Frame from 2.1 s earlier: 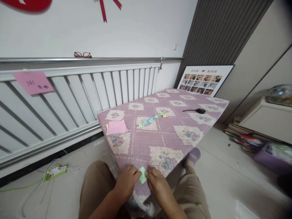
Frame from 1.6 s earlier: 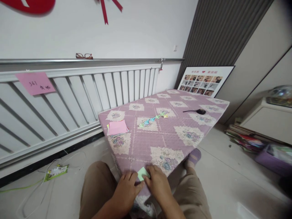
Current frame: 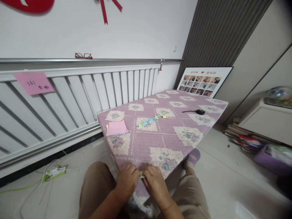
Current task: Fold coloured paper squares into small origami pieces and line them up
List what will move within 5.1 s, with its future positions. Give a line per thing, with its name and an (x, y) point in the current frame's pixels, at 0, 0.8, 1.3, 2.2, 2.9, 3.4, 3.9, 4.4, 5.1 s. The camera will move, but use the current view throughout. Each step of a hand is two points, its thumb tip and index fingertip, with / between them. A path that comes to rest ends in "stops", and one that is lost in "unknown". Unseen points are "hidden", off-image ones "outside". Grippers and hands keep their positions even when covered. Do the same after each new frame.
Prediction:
left hand: (137, 174)/(138, 176) (136, 178)/(135, 181) (136, 176)/(135, 178) (137, 181)/(142, 180) (139, 175)/(141, 177) (138, 175)/(141, 172) (136, 176)/(140, 178) (137, 181)/(140, 178) (136, 188)/(141, 180)
right hand: (144, 175)/(144, 178) (146, 178)/(147, 183) (146, 177)/(148, 181) (144, 183)/(141, 179) (144, 174)/(143, 177) (146, 174)/(144, 175) (147, 177)/(145, 179) (145, 184)/(140, 177) (146, 191)/(141, 182)

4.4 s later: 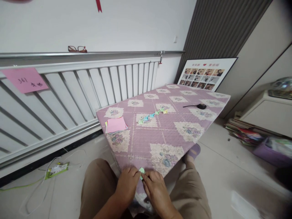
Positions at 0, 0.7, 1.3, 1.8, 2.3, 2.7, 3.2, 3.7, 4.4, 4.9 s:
left hand: (138, 178)/(141, 175) (137, 185)/(142, 177) (136, 175)/(141, 173) (137, 174)/(140, 176) (139, 173)/(139, 177) (139, 171)/(138, 174) (139, 170)/(136, 171) (138, 170)/(137, 170) (136, 172)/(138, 171) (136, 174)/(141, 175)
right hand: (146, 181)/(141, 174) (147, 187)/(141, 179) (147, 178)/(142, 172) (145, 177)/(144, 176) (144, 174)/(145, 176) (144, 172)/(146, 174) (144, 171)/(146, 172) (145, 171)/(146, 173) (143, 173)/(141, 174) (145, 178)/(140, 173)

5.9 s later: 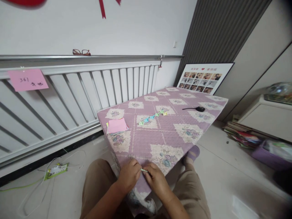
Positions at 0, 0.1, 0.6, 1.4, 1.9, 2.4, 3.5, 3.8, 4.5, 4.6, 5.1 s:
light green origami paper: (144, 170) (142, 172) (142, 175) (142, 176) (143, 178) (143, 176) (143, 172) stops
left hand: (138, 170)/(141, 171) (138, 171)/(141, 172) (139, 173)/(141, 174) (139, 174)/(139, 176) (138, 181)/(143, 174) (136, 175)/(143, 173) (139, 171)/(142, 173) (137, 168)/(139, 170) (138, 172)/(141, 173) stops
right hand: (145, 171)/(143, 174) (145, 171)/(144, 177) (147, 174)/(145, 176) (145, 175)/(146, 178) (147, 183)/(141, 175) (149, 180)/(144, 175) (147, 170)/(148, 175) (150, 168)/(150, 172) (154, 168)/(152, 166) (153, 170)/(151, 168) (149, 171)/(145, 167)

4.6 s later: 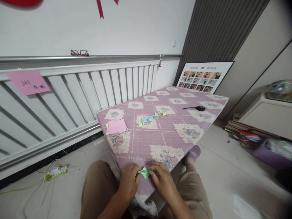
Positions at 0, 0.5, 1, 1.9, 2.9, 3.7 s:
light green origami paper: (145, 173) (144, 172) (142, 174) (145, 171) (159, 130) (162, 118)
left hand: (138, 174)/(142, 174) (137, 176)/(141, 174) (136, 176)/(141, 174) (138, 174)/(142, 178) (155, 133)/(157, 134) (159, 120)/(160, 121)
right hand: (153, 171)/(151, 170) (148, 172)/(145, 168) (145, 170)/(143, 171) (148, 171)/(144, 168) (171, 138)/(171, 135) (169, 139)/(169, 136)

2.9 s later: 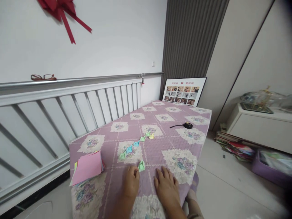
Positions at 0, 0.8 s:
light green origami paper: (141, 165) (146, 144)
left hand: (136, 171)/(139, 173) (143, 147)/(145, 147)

